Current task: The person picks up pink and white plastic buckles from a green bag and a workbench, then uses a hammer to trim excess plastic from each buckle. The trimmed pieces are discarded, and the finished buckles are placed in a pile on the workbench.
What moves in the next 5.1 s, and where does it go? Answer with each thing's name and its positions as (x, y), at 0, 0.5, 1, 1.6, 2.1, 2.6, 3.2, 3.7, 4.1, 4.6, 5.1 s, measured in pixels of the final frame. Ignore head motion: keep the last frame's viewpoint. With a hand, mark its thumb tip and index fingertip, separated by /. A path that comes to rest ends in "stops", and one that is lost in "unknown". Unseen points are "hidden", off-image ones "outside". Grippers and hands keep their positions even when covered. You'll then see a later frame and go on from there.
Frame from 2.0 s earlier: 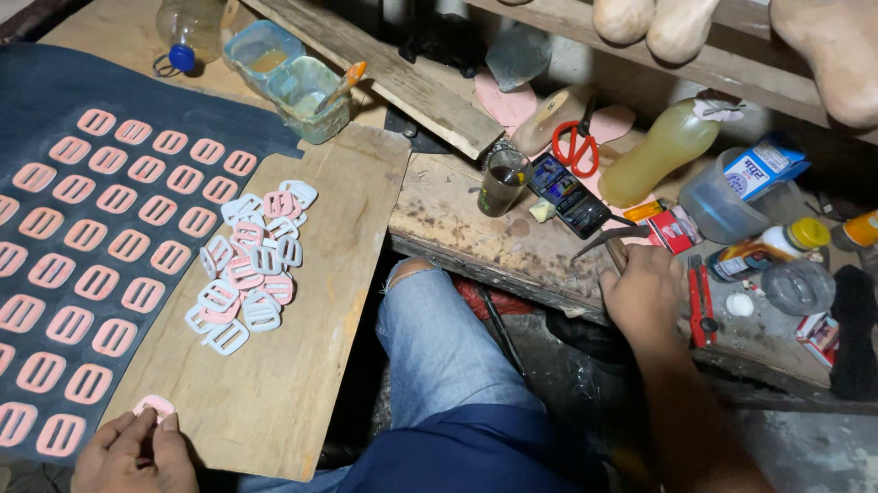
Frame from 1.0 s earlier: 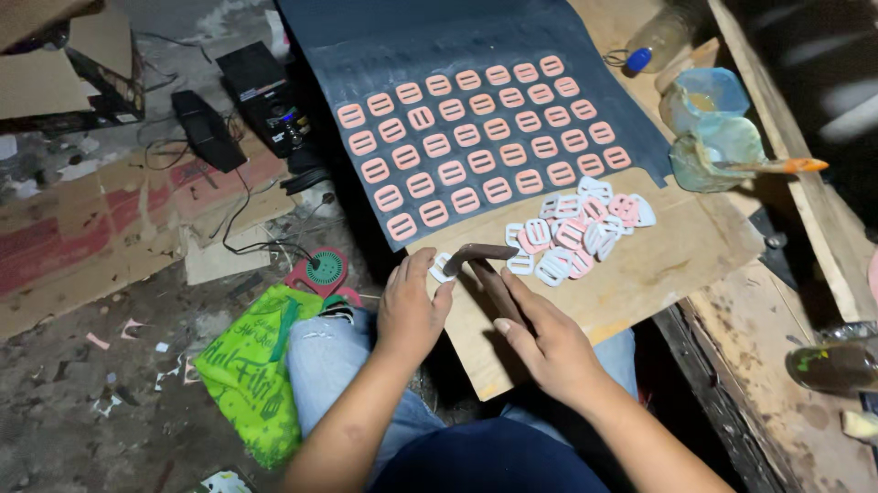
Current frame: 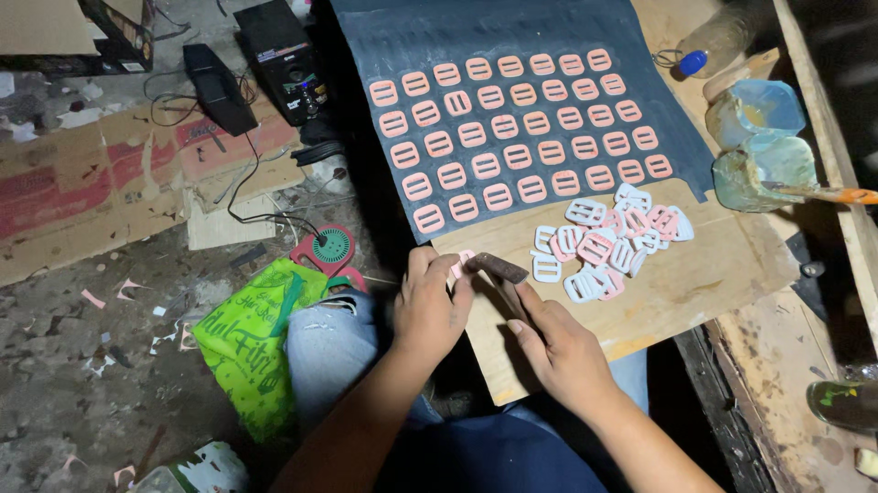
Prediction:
hammer with wooden handle: (510, 290) (511, 287) (536, 284) (619, 348) (744, 325) (763, 316) (741, 342) stops
pink and white buckle: (460, 266) (451, 270) (460, 265) (459, 274) (509, 294) (548, 339) (721, 248) (717, 243) stops
left hand: (463, 279)/(455, 258) (466, 282)/(449, 255) (465, 279)/(443, 253) (454, 279)/(444, 265) (491, 291)/(491, 287) (525, 338)/(528, 331) (415, 267)/(405, 247) (442, 258)/(437, 228) (457, 281)/(438, 223) (455, 256)/(420, 224) (448, 250)/(425, 225)
right hand: (515, 330)/(520, 282) (513, 324)/(518, 277) (536, 315)/(543, 273) (595, 368)/(595, 353) (734, 328)/(720, 322) (681, 336)/(714, 316) (722, 244)/(729, 240) (587, 362)/(602, 395) (615, 347)/(595, 356) (635, 342)/(614, 344) (621, 342)/(606, 345)

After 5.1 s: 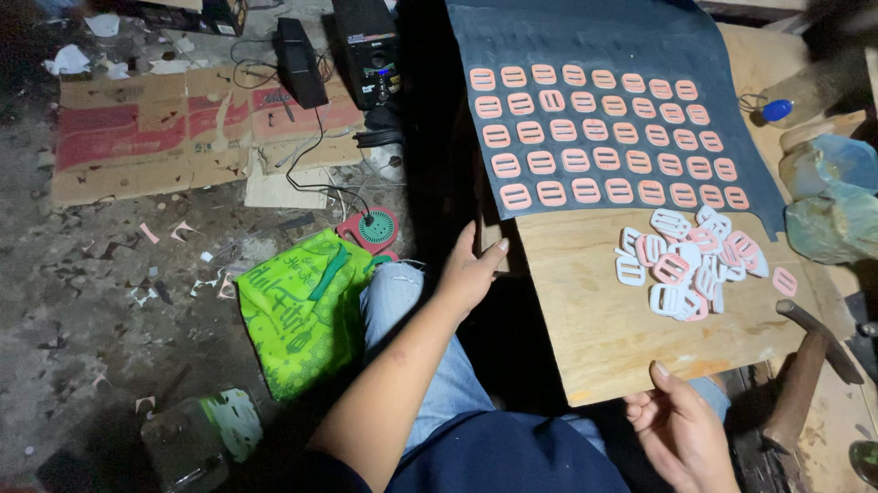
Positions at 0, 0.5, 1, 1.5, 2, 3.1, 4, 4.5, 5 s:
hammer with wooden handle: (804, 373) (804, 373) (804, 373) (804, 373) (804, 373) (793, 367) (534, 278) (546, 288) (564, 277)
pink and white buckle: hidden hidden hidden (643, 277) (636, 279) (481, 262) (476, 267) (483, 262) (490, 273)
small brown wooden board: (491, 236) (488, 256) (488, 255) (486, 253) (482, 255) (488, 240) stops
left hand: (507, 243)/(485, 218) (489, 240)/(476, 222) (490, 248)/(474, 231) (494, 249)/(472, 230) (486, 262)/(456, 233) (489, 274)/(475, 248) (495, 279)/(477, 245) (496, 284)/(482, 248) (492, 286)/(486, 261)
right hand: (661, 366)/(643, 366) (633, 365)/(615, 369) (624, 365)/(606, 368) (601, 389)/(596, 399) (645, 305)/(659, 286) (745, 393)/(805, 393) (537, 324)/(546, 276) (547, 331)/(557, 287) (558, 327)/(575, 281)

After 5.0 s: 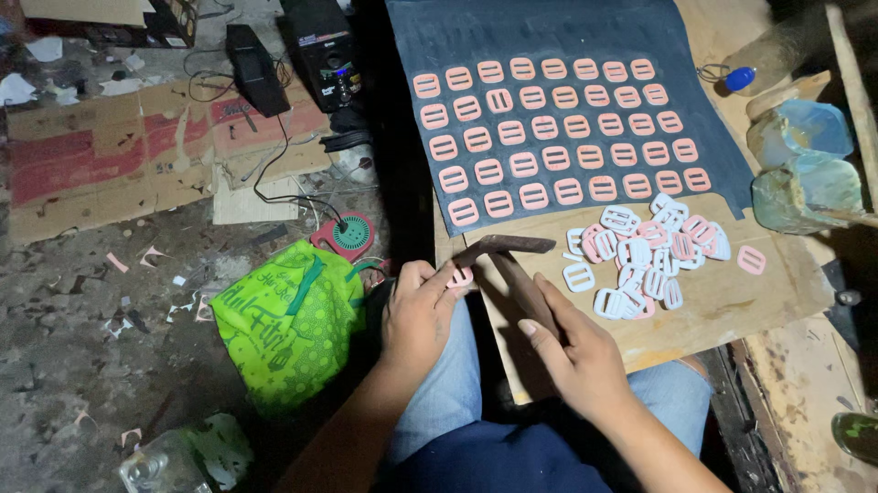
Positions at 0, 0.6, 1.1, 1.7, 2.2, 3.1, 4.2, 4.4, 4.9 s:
hammer with wooden handle: (519, 283) (501, 295) (499, 280) (493, 289) (521, 276) (488, 293) (502, 309) (499, 311) (526, 282)
pink and white buckle: (458, 277) (442, 264) (453, 276) (454, 277) (445, 268) (436, 275) (434, 271) (434, 273) (453, 275)
left hand: (459, 292)/(450, 266) (436, 269)/(434, 268) (439, 268)/(437, 261) (431, 286)/(423, 267) (435, 281)/(437, 266) (430, 263)/(431, 260) (426, 271)/(423, 277) (425, 271)/(421, 278) (436, 280)/(434, 277)
right hand: (527, 329)/(541, 279) (520, 340)/(524, 293) (515, 324)/(523, 274) (510, 333)/(515, 282) (532, 325)/(546, 277) (509, 337)/(515, 289) (510, 343)/(513, 298) (508, 345)/(512, 301) (537, 321)/(546, 286)

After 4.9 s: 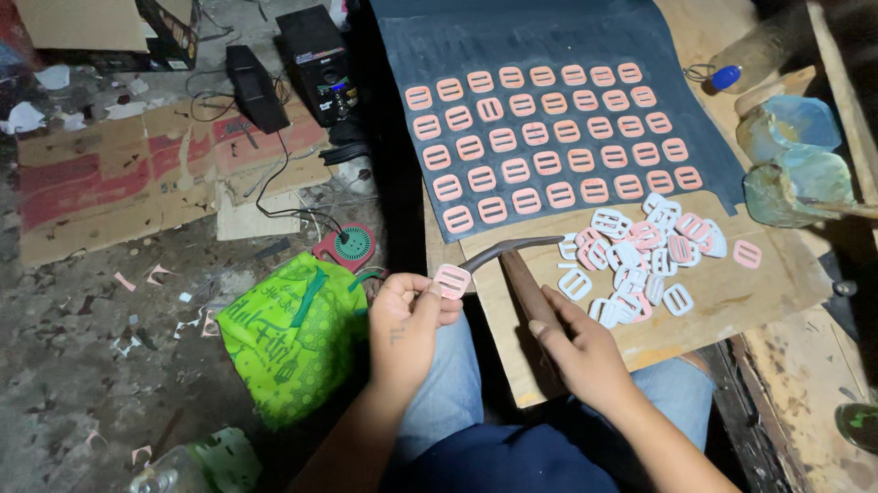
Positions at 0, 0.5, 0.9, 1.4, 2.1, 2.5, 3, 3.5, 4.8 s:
hammer with wooden handle: (524, 285) (531, 286) (539, 292) (539, 292) (525, 281) (519, 282) (459, 279) (466, 288) (478, 282)
pink and white buckle: (451, 281) (500, 329) (544, 340) (752, 250) stops
pink and white buckle: (680, 249) (680, 249) (680, 249) (674, 248) (497, 315) (435, 271) (439, 275) (434, 265) (436, 284)
left hand: (435, 287)/(434, 284) (478, 329)/(480, 320) (497, 356)/(495, 308) (467, 333)/(469, 305) (483, 317)/(490, 301) (426, 279)/(420, 268) (430, 268)/(417, 258) (430, 271)/(412, 260) (428, 278)/(428, 270)
right hand: (538, 323)/(545, 289) (523, 344)/(523, 319) (556, 340)/(546, 336) (685, 261)/(693, 248) (527, 333)/(539, 310) (527, 325)/(549, 299) (484, 318)/(482, 269) (492, 330)/(488, 279) (495, 320)/(497, 275)

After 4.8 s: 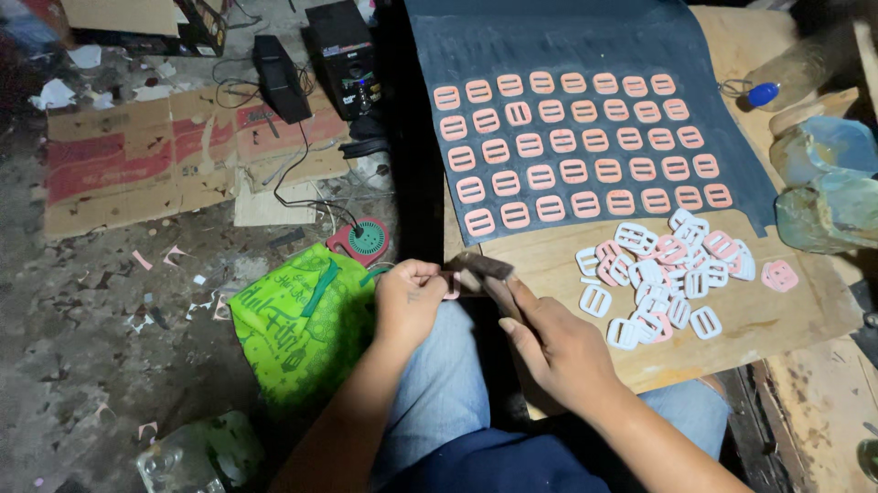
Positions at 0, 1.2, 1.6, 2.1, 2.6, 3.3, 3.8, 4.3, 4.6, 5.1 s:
hammer with wooden handle: (499, 290) (496, 296) (495, 291) (522, 283) (563, 302) (563, 302) (563, 302) (539, 292) (538, 280) (490, 279)
pink and white buckle: (450, 286) (444, 283) (453, 281) (446, 276) (515, 324) (752, 276) stops
pink and white buckle: (705, 323) (705, 323) (705, 323) (705, 323) (705, 323) (705, 323) (698, 324) (458, 282) (450, 265) (446, 270)
left hand: (441, 279)/(442, 271) (441, 290)/(435, 285) (445, 287)/(438, 280) (439, 281)/(433, 273) (490, 326)/(495, 313) (440, 274)/(432, 249) (436, 282)/(418, 263) (455, 286)/(450, 274) (447, 277)/(438, 257) (455, 288)/(437, 260)
right hand: (509, 327)/(514, 282) (507, 338)/(512, 286) (498, 325)/(504, 281) (524, 324)/(537, 278) (516, 328)/(517, 310) (729, 290)/(730, 285) (685, 326)/(698, 324) (531, 335)/(556, 291) (536, 321)/(555, 291) (504, 321)/(503, 278)

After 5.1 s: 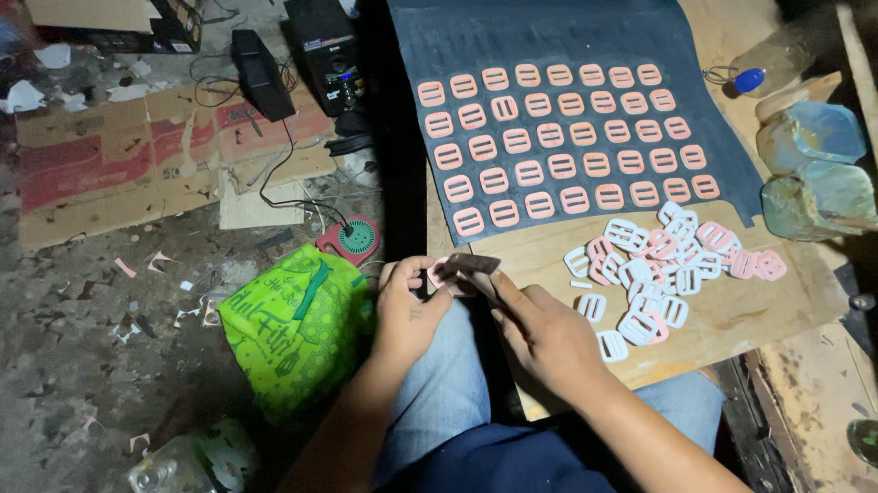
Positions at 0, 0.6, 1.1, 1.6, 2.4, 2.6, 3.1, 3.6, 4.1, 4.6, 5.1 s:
hammer with wooden handle: (484, 282) (486, 288) (509, 279) (553, 284) (500, 298) (520, 291) (510, 285) (565, 297) (598, 319) (618, 339) (627, 305)
pink and white buckle: (439, 273) (441, 270) (445, 270) (458, 270) (458, 268) (469, 277) (457, 284) (460, 284) (546, 351) (549, 360) (495, 326)
left hand: (449, 288)/(429, 260) (457, 286)/(440, 260) (453, 285)/(436, 259) (467, 287)/(451, 260) (473, 290)/(455, 262) (471, 289)/(452, 260) (468, 293)/(444, 268) (451, 282)/(455, 276) (523, 363)/(531, 330) (519, 360)/(525, 343) (479, 325)/(474, 308)
right hand: (499, 321)/(497, 277) (502, 325)/(501, 280) (509, 315)/(516, 275) (545, 313)/(551, 276) (509, 324)/(507, 281) (518, 320)/(522, 280) (515, 314)/(519, 273) (554, 327)/(564, 284) (545, 346)/(548, 329) (549, 360)/(555, 340) (590, 322)/(585, 301)

